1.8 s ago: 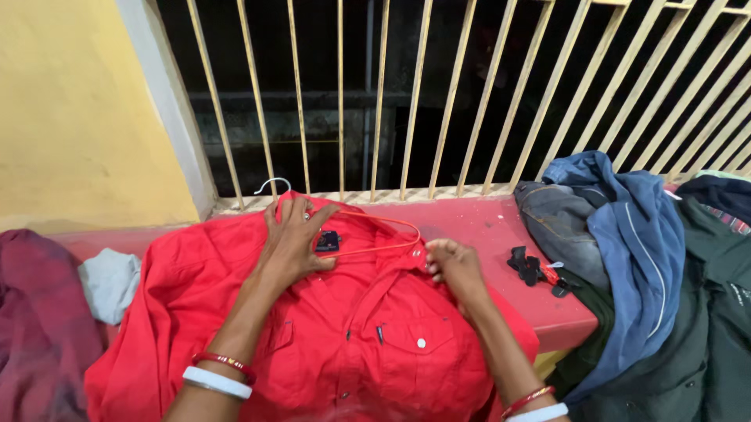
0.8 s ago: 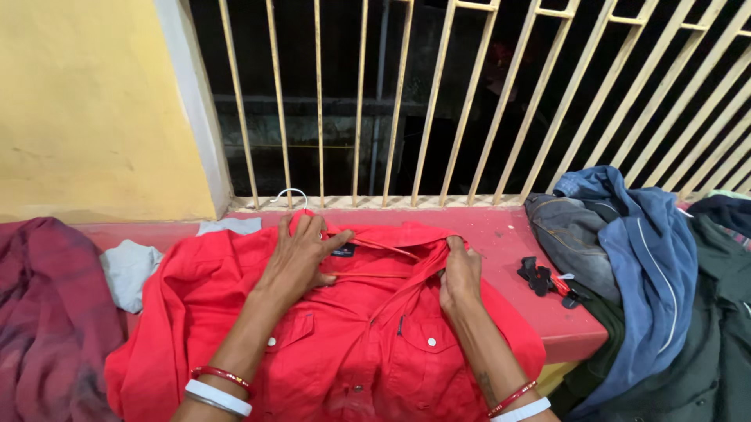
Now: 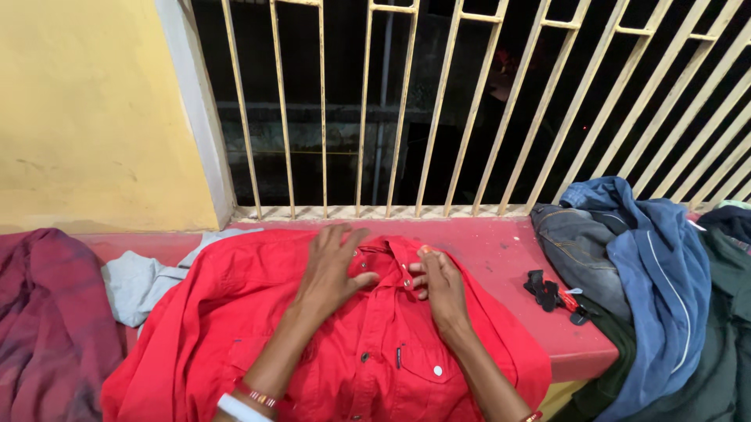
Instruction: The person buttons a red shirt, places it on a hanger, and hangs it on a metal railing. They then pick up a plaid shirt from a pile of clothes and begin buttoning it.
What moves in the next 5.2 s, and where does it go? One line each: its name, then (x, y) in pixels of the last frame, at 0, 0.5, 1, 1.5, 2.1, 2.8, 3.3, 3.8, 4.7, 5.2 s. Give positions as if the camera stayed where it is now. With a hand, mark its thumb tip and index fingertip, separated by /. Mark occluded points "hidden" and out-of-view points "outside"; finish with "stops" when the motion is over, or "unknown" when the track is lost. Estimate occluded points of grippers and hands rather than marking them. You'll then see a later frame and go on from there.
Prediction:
left hand: (375, 279)/(364, 232) (338, 273)/(332, 255) (324, 265)/(313, 243) (310, 264)/(312, 251) (340, 272)/(329, 246) (345, 271)/(337, 260) (325, 260)/(320, 238) (317, 248)/(307, 246) (302, 233)/(300, 237) (331, 241)/(329, 234)
right hand: (427, 253)/(420, 250) (404, 269)/(398, 266) (389, 262)/(391, 233) (379, 248)/(380, 252) (396, 265)/(401, 239) (397, 242)/(408, 264) (387, 255)/(385, 243) (392, 250)/(405, 262) (390, 226)/(392, 233) (368, 248)/(375, 235)

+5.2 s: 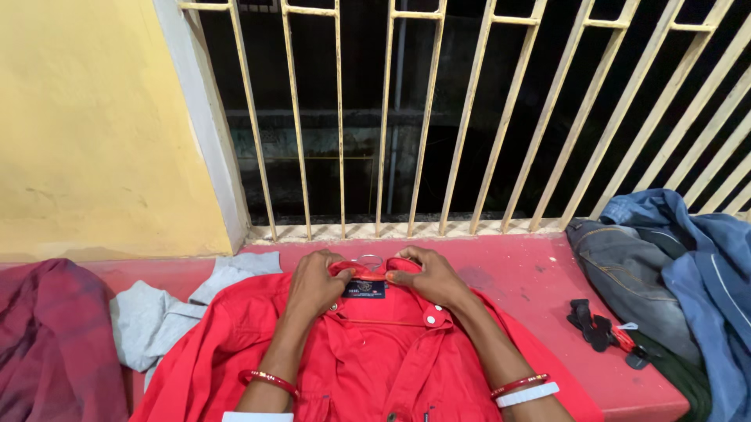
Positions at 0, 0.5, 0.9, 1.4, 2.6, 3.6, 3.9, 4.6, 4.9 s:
red button-up shirt: (366, 358) (366, 366) (366, 370) (369, 362) (367, 359) (369, 372) (367, 376) (364, 377) (361, 380)
left hand: (350, 269)/(347, 261) (354, 268)/(350, 264) (351, 263)/(347, 265) (353, 272)/(335, 268) (364, 261)/(364, 281) (359, 287)/(354, 261) (365, 275)/(358, 273) (353, 271)/(350, 261) (354, 305)/(328, 292)
right hand: (391, 275)/(397, 259) (398, 275)/(393, 264) (393, 275)/(384, 274) (394, 275)/(402, 288) (391, 248)/(393, 271) (410, 291)/(406, 282) (399, 274)/(396, 271) (400, 296)/(399, 287) (400, 317)/(412, 311)

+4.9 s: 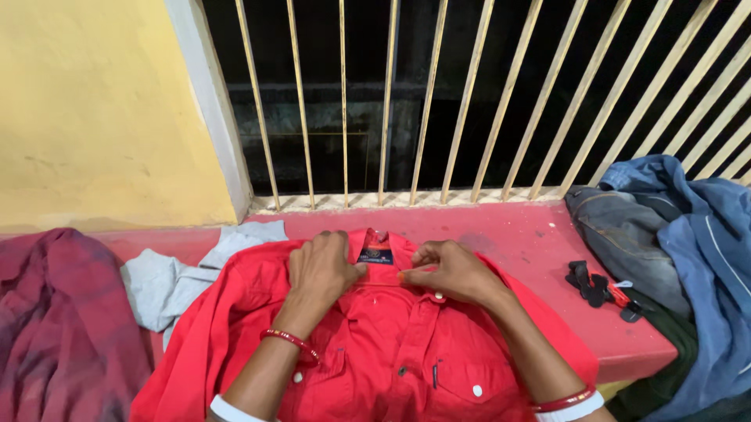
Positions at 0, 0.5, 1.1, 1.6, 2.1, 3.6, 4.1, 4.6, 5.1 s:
red button-up shirt: (370, 334) (364, 341) (370, 337) (371, 334) (373, 333) (372, 348) (373, 362) (369, 353) (369, 348)
red hanger with metal hook: (378, 263) (378, 264) (388, 258) (384, 253) (386, 249) (392, 269) (394, 274) (386, 260) (386, 259)
left hand: (363, 269)/(337, 256) (346, 254)/(343, 255) (383, 276)/(378, 269) (396, 307)/(386, 271) (385, 285)/(386, 274) (384, 279)/(383, 271) (374, 275)/(384, 265) (393, 289)/(391, 281) (392, 290)/(391, 283)
right hand: (406, 278)/(417, 273) (416, 260)/(421, 262) (433, 245)/(416, 262) (413, 305)/(395, 253) (422, 293)/(391, 274) (423, 265)/(428, 248) (434, 255)/(430, 251) (417, 273)/(413, 266) (409, 276)/(403, 271)

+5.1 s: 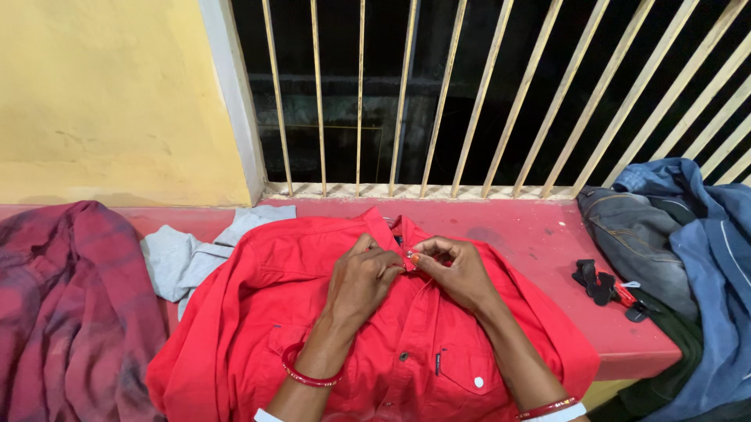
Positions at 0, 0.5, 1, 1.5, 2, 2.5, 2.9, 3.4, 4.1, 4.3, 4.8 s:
left hand: (398, 270)/(397, 263) (393, 274)/(394, 262) (389, 272)/(405, 265) (397, 265)/(396, 257) (396, 267)/(393, 261) (394, 276)/(397, 242) (394, 264)/(395, 245) (395, 262)/(396, 255) (397, 259)/(395, 249) stops
right hand: (416, 257)/(411, 253) (421, 254)/(417, 253) (417, 256)/(425, 235) (436, 240)/(440, 228) (431, 273)/(404, 247) (419, 269)/(407, 253) (425, 265)/(422, 264) (425, 259)/(430, 255) (420, 263)/(418, 259) (418, 269)/(416, 261) (405, 269)/(404, 260)

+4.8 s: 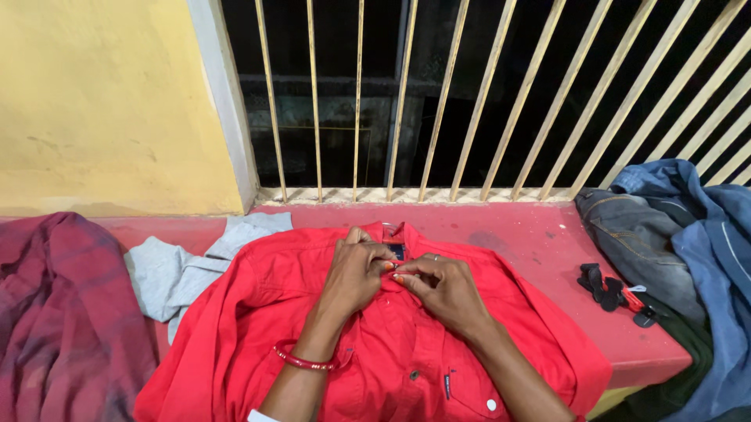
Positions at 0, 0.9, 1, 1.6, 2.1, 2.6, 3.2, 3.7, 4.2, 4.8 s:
left hand: (386, 264)/(391, 257) (398, 276)/(394, 260) (391, 272)/(395, 260) (387, 272)/(388, 261) (388, 270)/(388, 262) (393, 273)/(391, 265) (387, 259)/(382, 256) (405, 291)/(392, 269) (387, 279)/(393, 270) (401, 280)/(406, 267)
right hand: (400, 278)/(399, 268) (405, 274)/(401, 253) (405, 273)/(401, 254) (398, 277)/(398, 268) (403, 273)/(403, 266) (406, 271)/(402, 263) (397, 293)/(414, 247) (416, 283)/(423, 250) (427, 274)/(422, 256) (425, 275)/(426, 262)

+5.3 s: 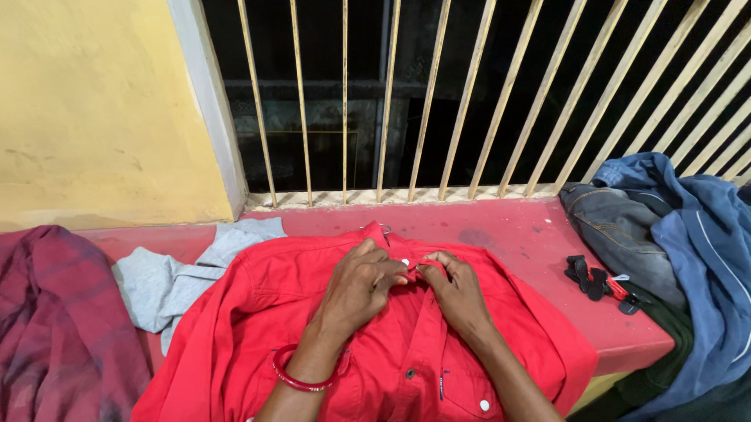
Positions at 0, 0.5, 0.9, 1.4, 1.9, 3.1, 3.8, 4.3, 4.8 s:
red button-up shirt: (372, 334) (371, 329) (369, 329) (368, 329) (372, 329) (372, 346) (375, 353) (370, 347) (369, 340)
right hand: (426, 267)/(419, 271) (413, 279)/(410, 266) (411, 278)/(408, 268) (411, 279)/(404, 268) (400, 282)/(400, 269) (398, 277)/(400, 264) (407, 276)/(407, 266) (415, 271)/(408, 263) (413, 277)/(402, 271)

